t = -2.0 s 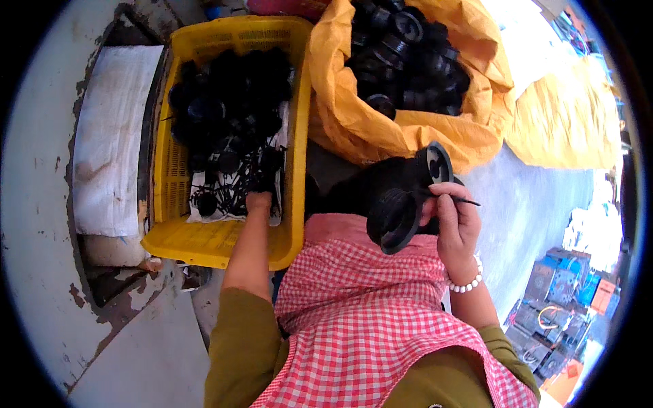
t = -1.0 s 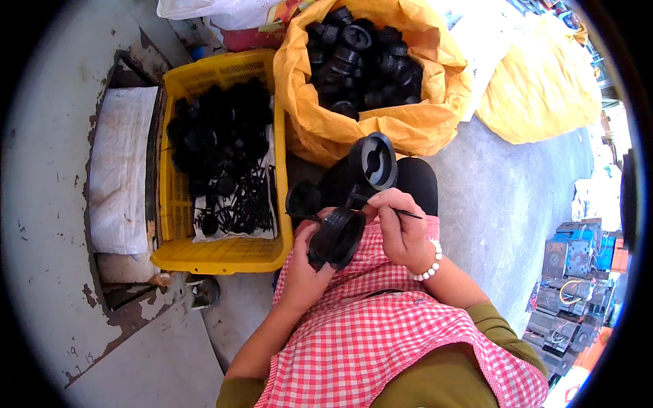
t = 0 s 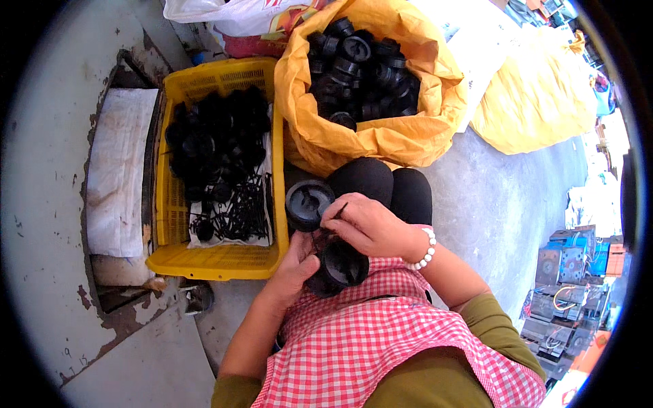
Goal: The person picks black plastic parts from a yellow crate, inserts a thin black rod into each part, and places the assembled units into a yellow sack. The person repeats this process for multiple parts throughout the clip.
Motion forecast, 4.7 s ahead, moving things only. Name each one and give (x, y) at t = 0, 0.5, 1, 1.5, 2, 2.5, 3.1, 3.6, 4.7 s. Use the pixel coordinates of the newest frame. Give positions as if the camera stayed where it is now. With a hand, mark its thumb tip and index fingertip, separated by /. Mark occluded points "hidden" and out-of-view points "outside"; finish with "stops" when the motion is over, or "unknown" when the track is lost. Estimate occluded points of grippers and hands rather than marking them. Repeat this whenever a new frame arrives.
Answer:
black ribbed plastic cap: (338, 268) (321, 284) (308, 269) (300, 228) (307, 249) (289, 256) (286, 238) (311, 256) (277, 228)
black ribbed plastic cap: (310, 204) (331, 206) (321, 191) (339, 191) (350, 209) (345, 235) (304, 221) (316, 236) (277, 209)
thin black plastic rod: (336, 215) (329, 243) (310, 228) (333, 200) (353, 175) (363, 195) (390, 168) hidden (362, 155)
thin black plastic rod: hidden hidden hidden hidden (273, 222) (265, 218) (266, 203) hidden hidden
left hand: (323, 255)/(320, 216) (310, 274)/(329, 241) (314, 263)/(323, 248) (295, 231)/(297, 209) (304, 237)/(311, 204) (284, 227)/(306, 218) (297, 242)/(292, 213) (310, 258)/(311, 231) (280, 235)/(260, 206)
right hand: (333, 226)/(329, 223) (358, 218)/(330, 202) (335, 212)/(309, 207) (339, 207)/(318, 181) (346, 223)/(341, 182) (375, 184)/(335, 179) (377, 166)/(361, 162) (348, 229)/(334, 216) (347, 173)/(340, 178)

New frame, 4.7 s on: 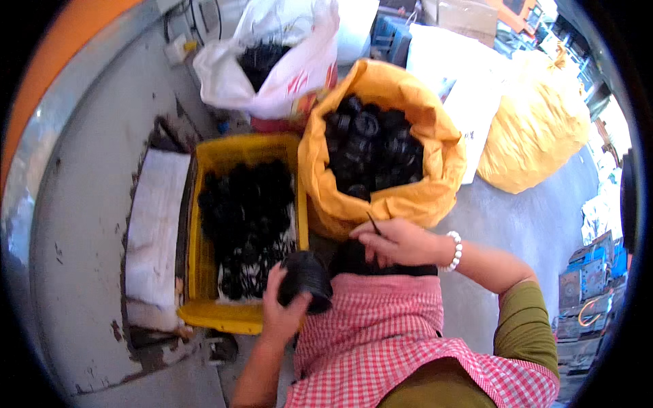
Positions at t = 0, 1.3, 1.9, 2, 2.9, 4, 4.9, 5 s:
black ribbed plastic cap: (305, 289) (267, 318) (314, 275) (315, 283) (334, 290) (362, 305) (361, 317) (359, 319)
black ribbed plastic cap: (305, 273) (271, 311) (312, 257) (311, 265) (332, 275) (355, 294) (351, 303) (350, 304)
round black plastic part: hidden hidden (293, 234) (291, 240) (315, 253) (331, 275) (327, 284) (327, 285)
left hand: (307, 295)/(290, 270) (273, 323)/(257, 301) (319, 276)/(297, 247) (322, 281)/(300, 253) (339, 291)/(323, 266) (355, 307)/(344, 284) (344, 317)/(338, 293) (342, 319)/(338, 295)
right hand: (363, 242)/(357, 246) (422, 246)/(416, 240) (310, 186)/(309, 164) (325, 232)/(320, 215) (352, 277)/(341, 264) (386, 303)/(384, 297) (377, 308)/(375, 304) (376, 309)/(374, 306)

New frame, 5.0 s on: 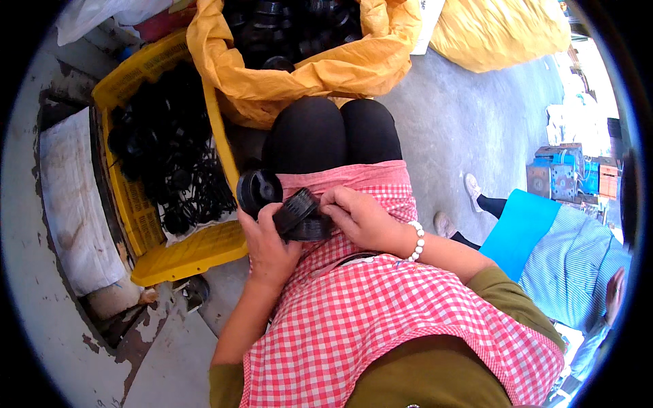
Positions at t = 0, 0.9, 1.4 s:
black ribbed plastic cap: (309, 227) (307, 228) (277, 219)
black ribbed plastic cap: (295, 209) (293, 211) (268, 206)
round black plastic part: (259, 192) (257, 192) (242, 189)
left hand: (290, 229)/(275, 202) (294, 230)/(275, 203) (283, 213)/(257, 190)
right hand: (327, 211)/(324, 208) (330, 216)/(324, 217) (313, 221)/(305, 219)

